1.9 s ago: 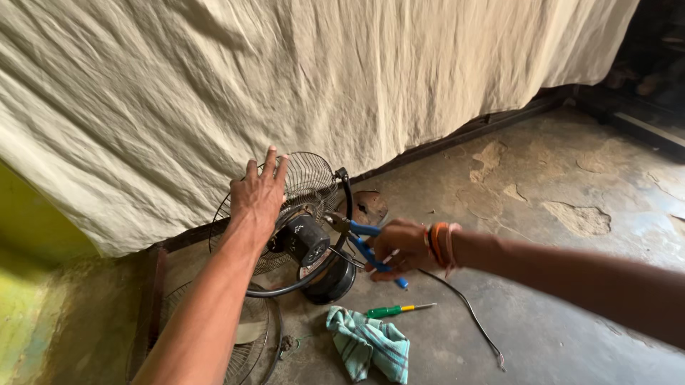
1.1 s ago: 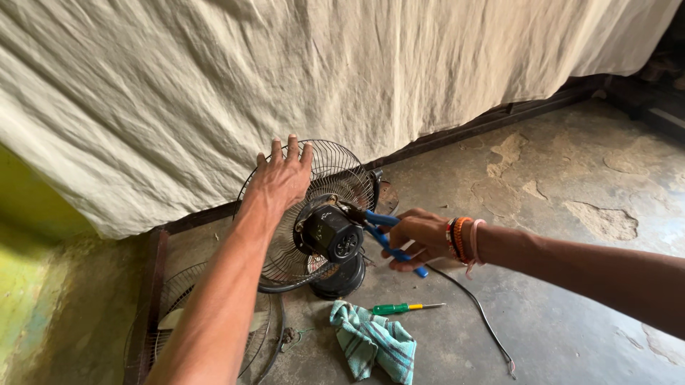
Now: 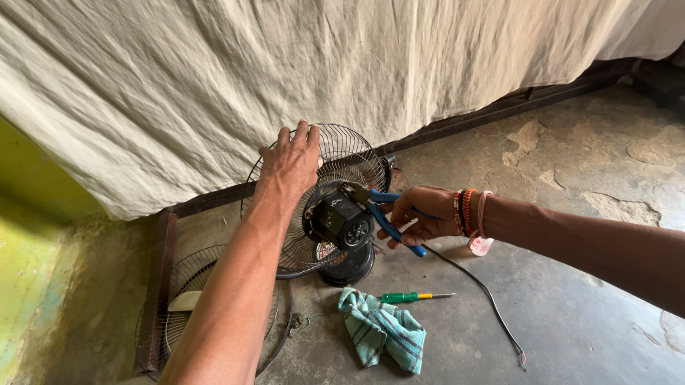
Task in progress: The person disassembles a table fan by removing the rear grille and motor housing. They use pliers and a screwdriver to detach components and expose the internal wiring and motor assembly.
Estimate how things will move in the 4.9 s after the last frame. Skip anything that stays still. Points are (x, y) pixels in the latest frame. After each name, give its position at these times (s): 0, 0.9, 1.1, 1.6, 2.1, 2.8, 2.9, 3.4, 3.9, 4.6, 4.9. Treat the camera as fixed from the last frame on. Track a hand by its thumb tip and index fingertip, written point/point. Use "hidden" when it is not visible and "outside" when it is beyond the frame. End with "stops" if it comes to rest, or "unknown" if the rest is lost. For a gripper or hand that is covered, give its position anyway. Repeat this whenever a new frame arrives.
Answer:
blue-handled pliers: (377, 205) (368, 204) (367, 201) (367, 195) (364, 196) (364, 196) (365, 197) (368, 196) (369, 196) (428, 257) (440, 264)
right hand: (397, 214)/(382, 213) (386, 211)/(380, 214) (389, 201)/(380, 213) (392, 196)/(378, 211) (384, 198)/(370, 209) (382, 201)/(378, 212) (385, 198)/(378, 210) (383, 200)/(379, 212) (380, 196)/(374, 214) (450, 265)/(446, 253) (435, 281)/(428, 263)

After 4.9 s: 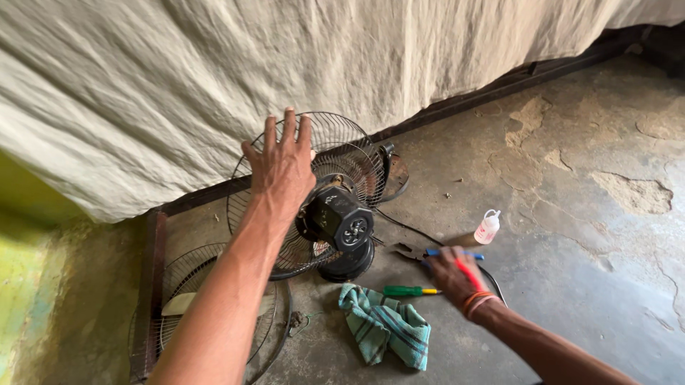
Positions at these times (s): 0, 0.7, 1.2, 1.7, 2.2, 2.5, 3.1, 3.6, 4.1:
black table fan with wire grille: (315, 197) (323, 196) (331, 204) (323, 199) stops
green and yellow screwdriver: (420, 291) (420, 251) (399, 277) (397, 273) stops
black motor housing cover: (341, 219) (345, 220) (354, 224) (352, 221) (354, 221) (354, 221) (354, 221) (354, 221) (364, 231)
left hand: (297, 162)/(302, 117) (313, 158)/(324, 137) (317, 261)/(344, 180) (326, 255)/(342, 179) (330, 252)/(346, 178) (330, 252)/(346, 178) (329, 251)/(346, 179) (331, 256)/(346, 177) (343, 221)/(377, 208)
right hand: (438, 276)/(430, 258) (440, 256)/(438, 251) (424, 291)/(406, 275) (420, 286)/(406, 271) (418, 287)/(404, 271) (420, 285)/(405, 270) (421, 283)/(406, 269) (418, 278)/(404, 268) (407, 277)/(394, 270)

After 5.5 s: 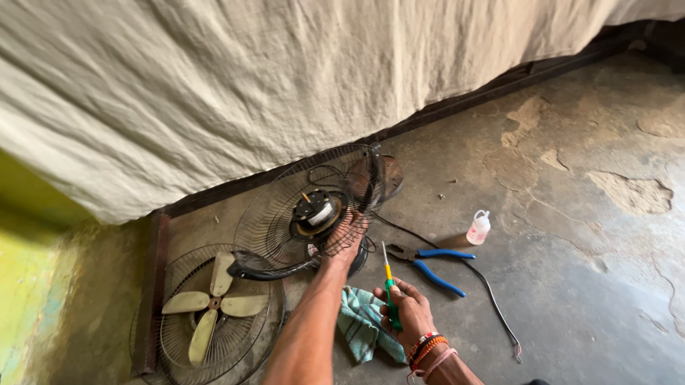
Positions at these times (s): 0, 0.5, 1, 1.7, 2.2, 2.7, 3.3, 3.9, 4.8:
black table fan with wire grille: (310, 212) (298, 192) (297, 201) (287, 197) (280, 201) (280, 195) stops
green and yellow screwdriver: (390, 279) (389, 269) (363, 238) (365, 224) (343, 214) (355, 235) (354, 230) (356, 231) (361, 220)
black motor housing cover: (330, 232) (333, 218) (331, 241) (330, 218) (324, 215) (327, 212) (329, 211) (329, 211) (334, 208)
left hand: (358, 233)/(360, 214) (318, 260)/(355, 212) (326, 243)/(357, 212) (335, 252)/(323, 185) (328, 241)/(316, 185) (337, 242)/(318, 182) (336, 236)/(320, 179) (339, 237)/(320, 178) (341, 233)/(322, 177)
right hand: (392, 286)/(389, 280) (387, 275)/(382, 275) (348, 238)/(357, 242) (365, 230)/(366, 232) (348, 222)/(356, 225) (360, 242)/(368, 249) (357, 233)/(370, 246) (360, 235)/(370, 249) (355, 224)/(342, 211)

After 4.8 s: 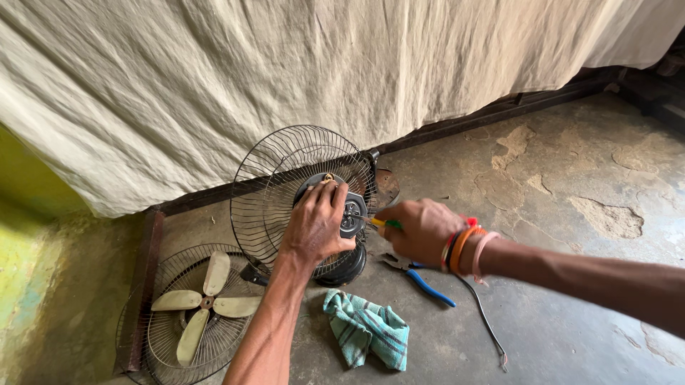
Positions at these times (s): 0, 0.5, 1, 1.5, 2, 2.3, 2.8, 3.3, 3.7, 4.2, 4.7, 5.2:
green and yellow screwdriver: (381, 222) (379, 210) (381, 210) (382, 208) (378, 210) (390, 226) (368, 199) (367, 203) (359, 205) (352, 198) (444, 226) (504, 240)
right hand: (375, 225)/(363, 213) (381, 207)/(382, 182) (399, 211)/(397, 190) (386, 213)/(378, 181) (369, 210)/(365, 176) (400, 231)/(417, 231) (353, 218)/(368, 213) (355, 218)/(362, 211) (353, 216)/(362, 207) (351, 219)/(360, 209) (438, 238)/(440, 235) (495, 252)/(497, 247)

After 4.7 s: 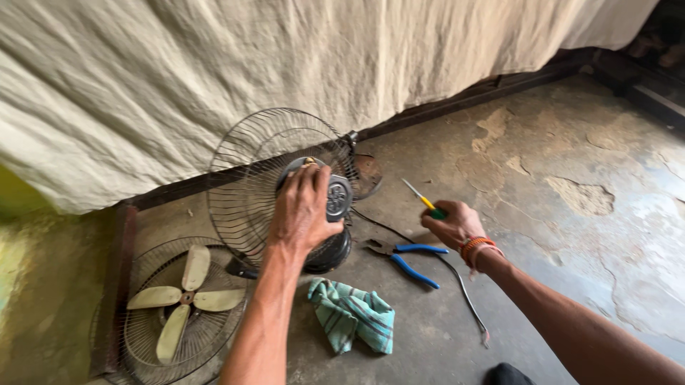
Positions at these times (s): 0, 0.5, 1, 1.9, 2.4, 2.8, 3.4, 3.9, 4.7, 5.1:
black table fan with wire grille: (281, 186) (285, 184) (287, 188) (301, 189) (295, 191) (297, 189) (280, 180) (312, 191) stops
green and yellow screwdriver: (430, 206) (490, 218) (431, 197) (362, 185) (359, 186) (364, 189) (408, 196) (434, 233) (421, 273) (424, 273)
black motor housing cover: (333, 198) (330, 200) (332, 203) (329, 198) (327, 196) (331, 196) (373, 198) (408, 221) (409, 235) (406, 236)
left hand: (340, 219)/(326, 167) (338, 218)/(327, 166) (342, 225)/(329, 169) (276, 168)/(297, 125) (275, 204)/(290, 129) (274, 198)/(294, 128) (261, 197)/(250, 130) (301, 204)/(282, 114) (299, 202)/(278, 118) (299, 202)/(278, 119)
right hand: (424, 219)/(427, 216) (480, 230)/(482, 225) (407, 202)/(415, 200) (318, 199)/(363, 187) (324, 207)/(363, 187) (326, 212)/(365, 188) (397, 183)/(382, 197) (436, 207)/(406, 230) (429, 223)/(397, 239) (426, 232)/(393, 242)

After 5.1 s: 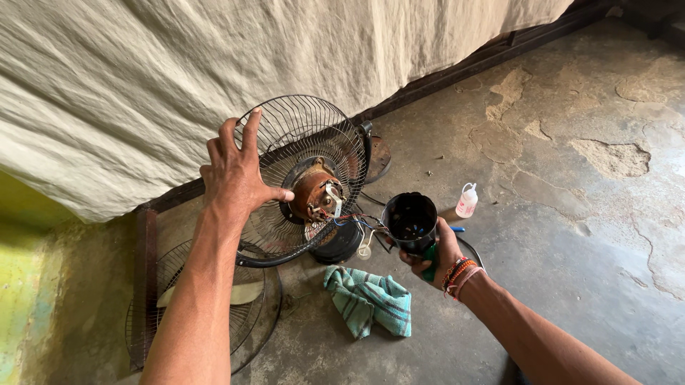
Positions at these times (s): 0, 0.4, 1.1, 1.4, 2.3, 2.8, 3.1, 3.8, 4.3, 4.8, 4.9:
green and yellow screwdriver: (430, 257) (432, 248) (436, 236) (431, 237) (406, 241) (408, 244) (409, 244) (401, 240) (388, 236) (380, 215) (375, 211)
black motor housing cover: (410, 220) (408, 220) (388, 214) (370, 226) (374, 227) (375, 226) (374, 225) (370, 224) (351, 222) (346, 207) (341, 205)
right hand: (430, 215)/(396, 228) (431, 213)/(400, 231) (429, 209)/(414, 228) (416, 211)/(408, 227) (384, 245)/(391, 236) (382, 246)/(392, 236) (390, 238)/(393, 236) (400, 224)/(384, 234) (376, 219)/(367, 228) (336, 218)/(384, 204) (325, 216)/(382, 200)

